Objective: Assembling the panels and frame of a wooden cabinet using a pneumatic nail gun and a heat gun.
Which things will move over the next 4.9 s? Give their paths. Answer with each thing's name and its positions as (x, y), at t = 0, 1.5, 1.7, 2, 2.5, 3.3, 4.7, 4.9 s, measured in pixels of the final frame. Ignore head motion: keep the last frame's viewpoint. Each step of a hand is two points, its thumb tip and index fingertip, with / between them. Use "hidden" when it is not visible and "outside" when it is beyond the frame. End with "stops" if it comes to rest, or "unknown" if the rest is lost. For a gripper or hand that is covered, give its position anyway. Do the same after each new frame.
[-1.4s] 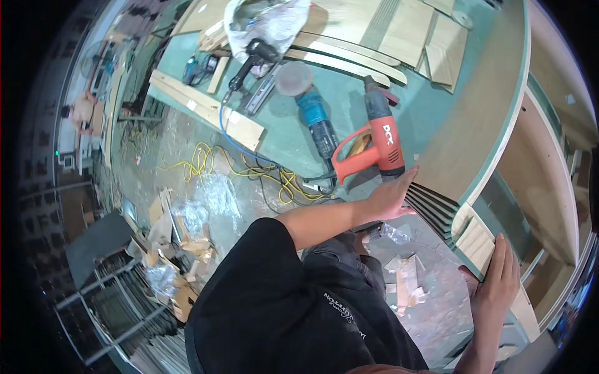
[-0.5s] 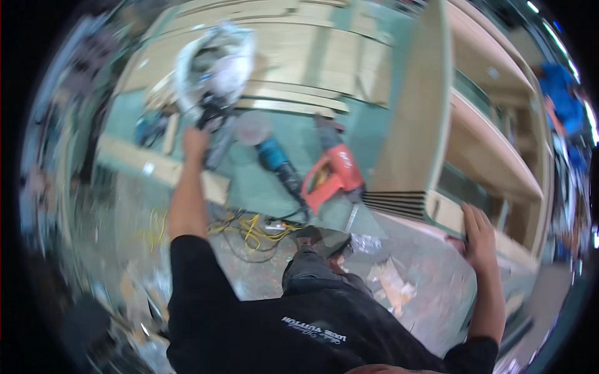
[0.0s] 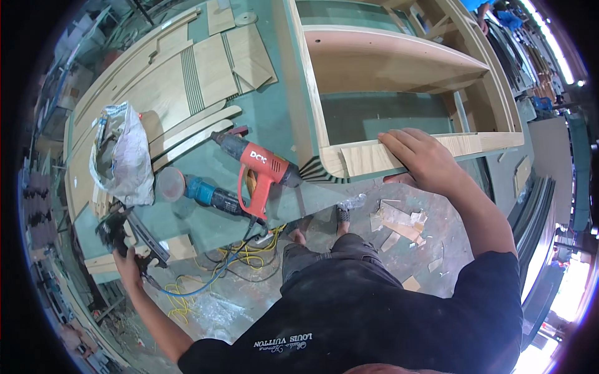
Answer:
black pneumatic nail gun: (126, 238) (345, 207) (346, 210) (347, 212) (344, 208) (357, 257) (351, 255) hidden
left hand: (131, 249)/(125, 244) (358, 216)/(349, 205) (356, 217)/(349, 206) (358, 221)/(352, 209) (352, 219)/(345, 210) (351, 259)/(340, 238) (281, 172)/(270, 157) (273, 169)/(262, 155)
right hand: (389, 184)/(382, 137) (379, 159)/(375, 126) (380, 159)/(375, 125) (380, 160)/(376, 124) (379, 160)/(376, 124) (423, 231)/(427, 216) (360, 262)/(363, 249) (355, 253)/(356, 240)

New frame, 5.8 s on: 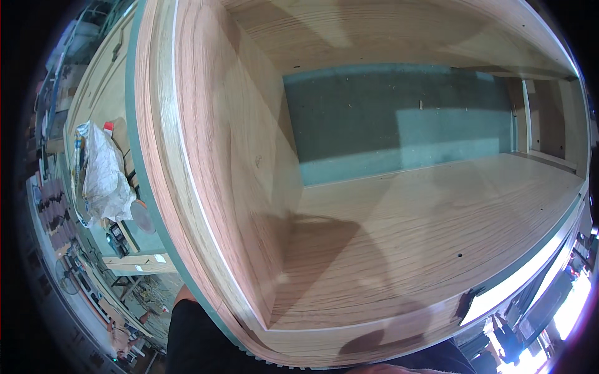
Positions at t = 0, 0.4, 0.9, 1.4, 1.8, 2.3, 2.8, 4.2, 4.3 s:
black pneumatic nail gun: hidden hidden (427, 296) (479, 240) (477, 192) (463, 157) (466, 150) (472, 160) (475, 162)
left hand: (262, 207)/(250, 188) (265, 226)/(255, 206) (289, 261)/(267, 226) (517, 209)/(556, 164) (540, 190)/(571, 155) (550, 203)/(580, 163) (551, 208)/(582, 167) (548, 208)/(574, 168) (545, 207)/(571, 166)
right hand: (360, 263)/(359, 248) (354, 270)/(354, 255) (417, 306)/(438, 290) (470, 247)/(475, 238) (475, 190)/(472, 190) (466, 149)/(457, 153) (467, 146)/(462, 149) (469, 148)/(466, 148) (471, 150)/(469, 149)

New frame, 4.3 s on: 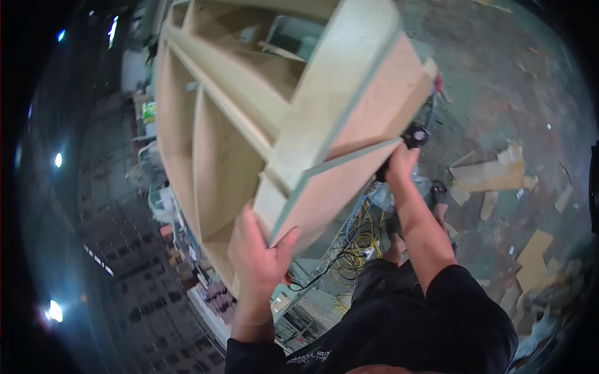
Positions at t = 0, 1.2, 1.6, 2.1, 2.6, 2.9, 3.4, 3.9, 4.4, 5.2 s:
black pneumatic nail gun: (414, 138) (409, 134) (409, 134) (407, 133) (452, 184) (403, 243) (383, 247) (383, 249) (395, 251) (375, 283)
left hand: (290, 232)/(240, 208) (312, 205)/(252, 170) (310, 204)/(251, 169) (310, 204)/(254, 170) (304, 197)/(247, 164) (299, 196)/(246, 164) (300, 194)/(250, 163) (299, 194)/(248, 162) (301, 187)/(252, 157) (265, 275)/(242, 259)
right hand: (389, 140)/(395, 135) (390, 134)/(393, 125) (391, 135)/(393, 128) (392, 133)/(395, 132) (431, 194)/(439, 185) (399, 245)/(405, 212) (381, 268)/(383, 211) (379, 288)/(383, 209) (399, 271)/(398, 245) (376, 295)/(372, 280)

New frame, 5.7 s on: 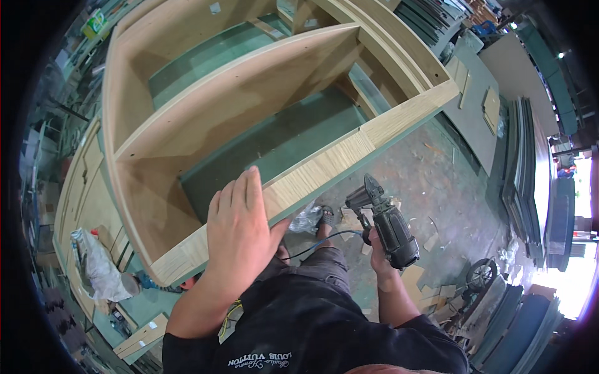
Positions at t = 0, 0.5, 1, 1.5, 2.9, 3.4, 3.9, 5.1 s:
black pneumatic nail gun: (388, 227) (389, 230) (395, 237) (398, 238) (428, 199) (428, 205) (429, 203) (325, 254)
left hand: (280, 222)/(256, 170) (290, 220)/(262, 173) (284, 230)/(255, 191) (285, 233)/(255, 193) (286, 230)/(252, 194) (286, 232)/(252, 195) (283, 232)/(250, 197) (238, 229)/(218, 198)
right hand: (367, 236)/(371, 224) (369, 231)/(376, 221) (371, 240)/(381, 228) (370, 245)/(385, 230) (410, 213)/(423, 191) (406, 212)/(416, 196) (410, 205)/(414, 194) (302, 261)/(311, 242)

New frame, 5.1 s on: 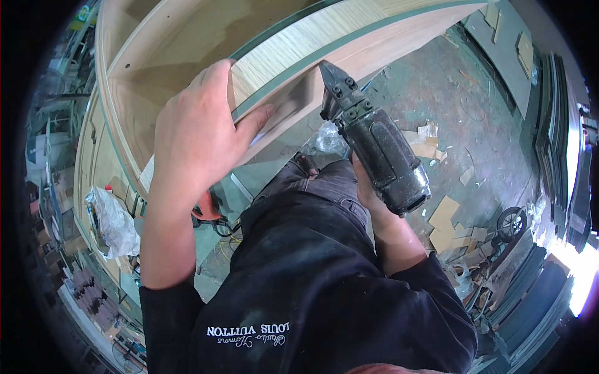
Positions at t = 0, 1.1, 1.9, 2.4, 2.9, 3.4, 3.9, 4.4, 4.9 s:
black pneumatic nail gun: (376, 148) (380, 146) (334, 185) (330, 194) (328, 190) (361, 182) (390, 153) (387, 165) (374, 168)
left hand: (258, 107)/(230, 69) (264, 104)/(228, 73) (234, 91)/(222, 100) (233, 93)/(226, 97) (231, 104)/(221, 83) (182, 141)/(124, 76) (214, 172)/(215, 150) (245, 181)/(239, 173) (254, 234)/(242, 230)
right hand: (345, 158)/(358, 131) (344, 156)/(365, 130) (315, 190)/(317, 168) (309, 197)/(313, 170) (309, 191)/(308, 171) (356, 198)/(353, 177) (396, 172)/(388, 147) (389, 175)/(378, 160) (409, 206)/(399, 190)

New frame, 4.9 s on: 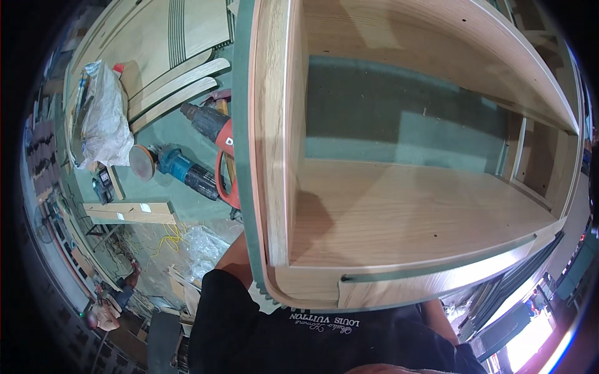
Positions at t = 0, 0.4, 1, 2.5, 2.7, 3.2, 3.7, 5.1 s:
black pneumatic nail gun: (404, 258) (396, 252) (445, 249) (156, 172) (162, 167) (162, 167) (162, 167) hidden
wooden cabinet with shelves: (402, 131) (402, 131) (402, 131) (402, 131) (402, 131) (402, 131) (461, 26) (459, 53)
left hand: (255, 221)/(244, 208) (276, 216)/(261, 196) (423, 284)/(433, 272) (174, 189)/(163, 190) (183, 196)/(162, 193) (340, 198)/(329, 184) (335, 182)/(329, 174) (338, 193)/(363, 173)
right hand: (396, 285)/(398, 270) (398, 266)/(403, 250) (442, 271)/(449, 258) (461, 233)/(484, 194) (464, 235)/(483, 201) (477, 232)/(485, 192) (487, 210)/(486, 179) (491, 262)/(495, 237)

